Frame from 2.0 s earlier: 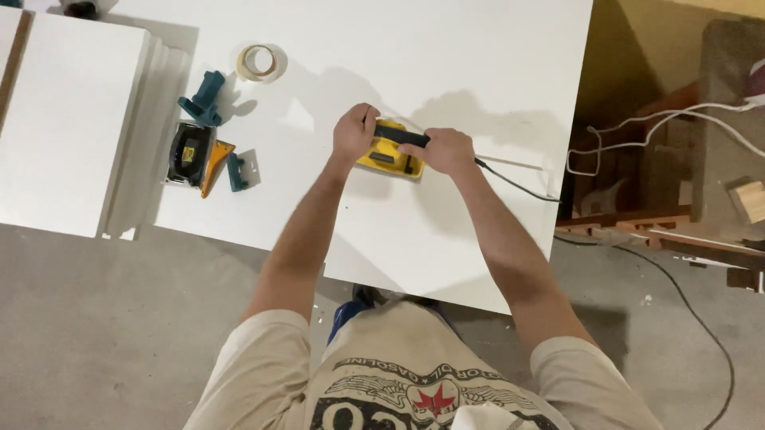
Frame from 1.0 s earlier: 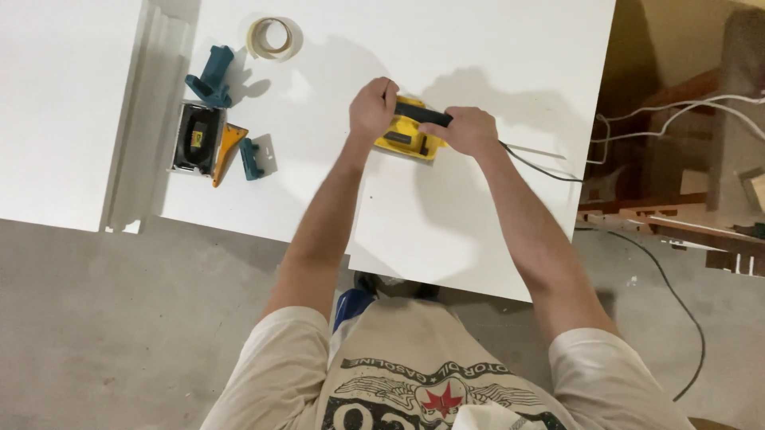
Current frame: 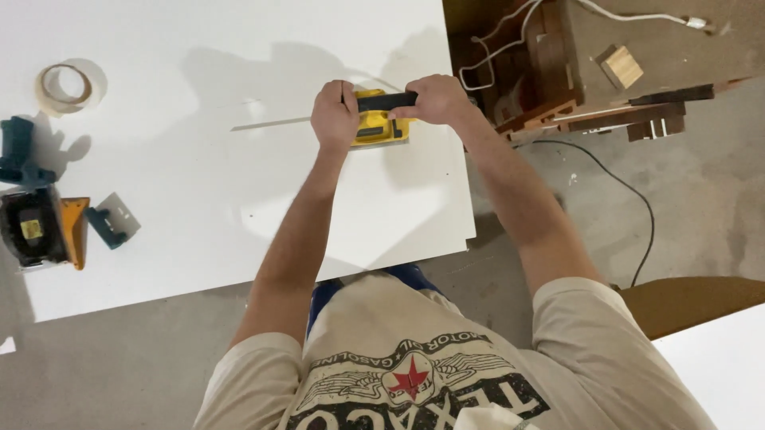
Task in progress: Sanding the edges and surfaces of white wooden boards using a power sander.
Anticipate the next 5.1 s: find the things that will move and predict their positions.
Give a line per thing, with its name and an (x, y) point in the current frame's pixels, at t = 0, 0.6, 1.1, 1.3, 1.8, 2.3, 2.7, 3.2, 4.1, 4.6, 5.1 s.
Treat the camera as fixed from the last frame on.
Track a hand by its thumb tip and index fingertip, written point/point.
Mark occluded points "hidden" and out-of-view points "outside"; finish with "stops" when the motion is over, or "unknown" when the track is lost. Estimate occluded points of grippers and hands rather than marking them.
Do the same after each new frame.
yellow and black power sander: (378, 116) (417, 118) (298, 131) (260, 136) (263, 196) (268, 202) (279, 186) (377, 131) (403, 126) (413, 124) (399, 170)
left hand: (344, 87)/(348, 93) (393, 85)/(393, 96) (259, 99)/(270, 105) (212, 104)/(226, 111) (219, 180)/(230, 177) (223, 183)/(232, 179) (231, 173)/(244, 171) (338, 105)/(345, 105) (372, 97)/(377, 100) (382, 97)/(385, 100) (368, 149)/(372, 150)
right hand: (387, 115)/(419, 108) (429, 115)/(457, 110) (304, 131)/(343, 125) (261, 137)/(304, 128) (264, 207)/(295, 184) (268, 212)/(293, 186) (288, 197)/(307, 174) (382, 132)/(413, 122) (412, 127)/(440, 117) (421, 128)/(448, 118) (409, 180)/(428, 166)

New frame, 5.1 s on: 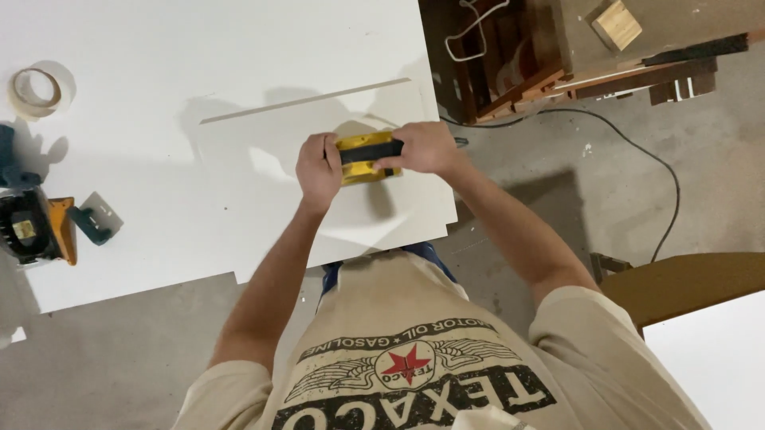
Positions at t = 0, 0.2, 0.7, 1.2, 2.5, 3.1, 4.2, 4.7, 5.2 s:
yellow and black power sander: (366, 156) (372, 114) (389, 144) (308, 148) (196, 141) (268, 250) (397, 102) (428, 212) (435, 220)
left hand: (328, 137)/(335, 137) (334, 88)/(341, 90) (354, 122)/(360, 122) (267, 126)/(279, 123) (147, 132)/(163, 124) (229, 243)/(237, 231) (362, 74)/(364, 73) (397, 193)/(400, 183) (412, 212)/(390, 184)
right hand: (376, 166)/(399, 150) (380, 121)/(409, 108) (400, 149)/(429, 134) (315, 154)/(352, 141) (196, 138)/(237, 129) (278, 265)/(305, 241) (409, 104)/(425, 83) (438, 228)/(447, 194) (449, 224)/(460, 197)

